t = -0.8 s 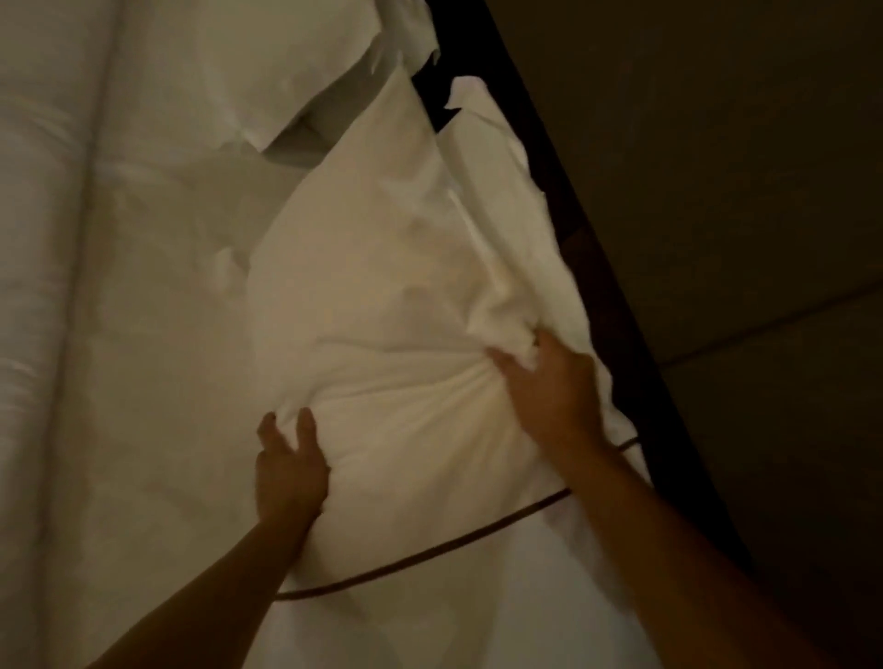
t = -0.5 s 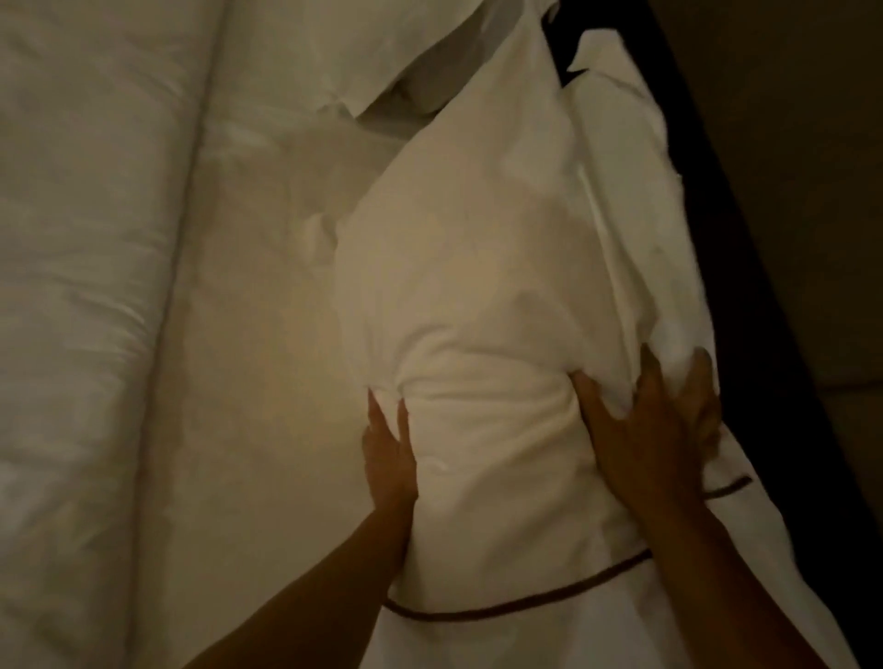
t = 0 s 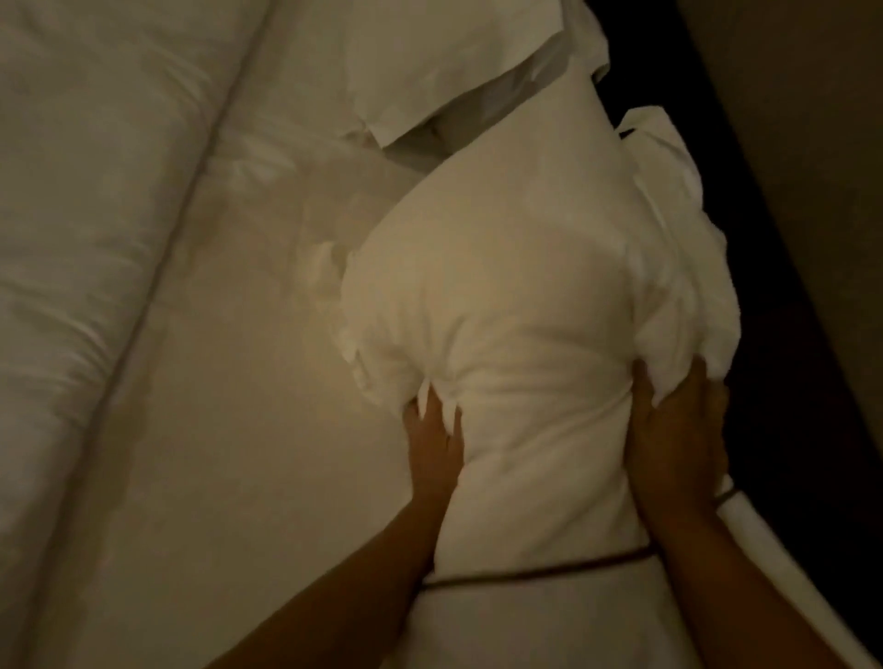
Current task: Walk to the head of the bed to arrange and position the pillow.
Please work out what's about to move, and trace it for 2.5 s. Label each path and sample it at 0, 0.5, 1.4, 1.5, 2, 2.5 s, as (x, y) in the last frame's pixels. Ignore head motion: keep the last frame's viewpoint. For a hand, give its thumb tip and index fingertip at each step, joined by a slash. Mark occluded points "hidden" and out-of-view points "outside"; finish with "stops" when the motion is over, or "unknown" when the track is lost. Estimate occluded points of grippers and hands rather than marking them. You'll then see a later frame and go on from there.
white pillow with dark stripe: (524, 386) (522, 430) (518, 518) (519, 533) (526, 452) (527, 515)
left hand: (463, 393)/(439, 366) (417, 492)/(384, 446) outside/(350, 607) outside/(341, 604) (486, 569)/(447, 502) outside
right hand: (641, 361)/(688, 353) (617, 501)/(683, 423) outside/(760, 664) outside (579, 562)/(661, 483) outside

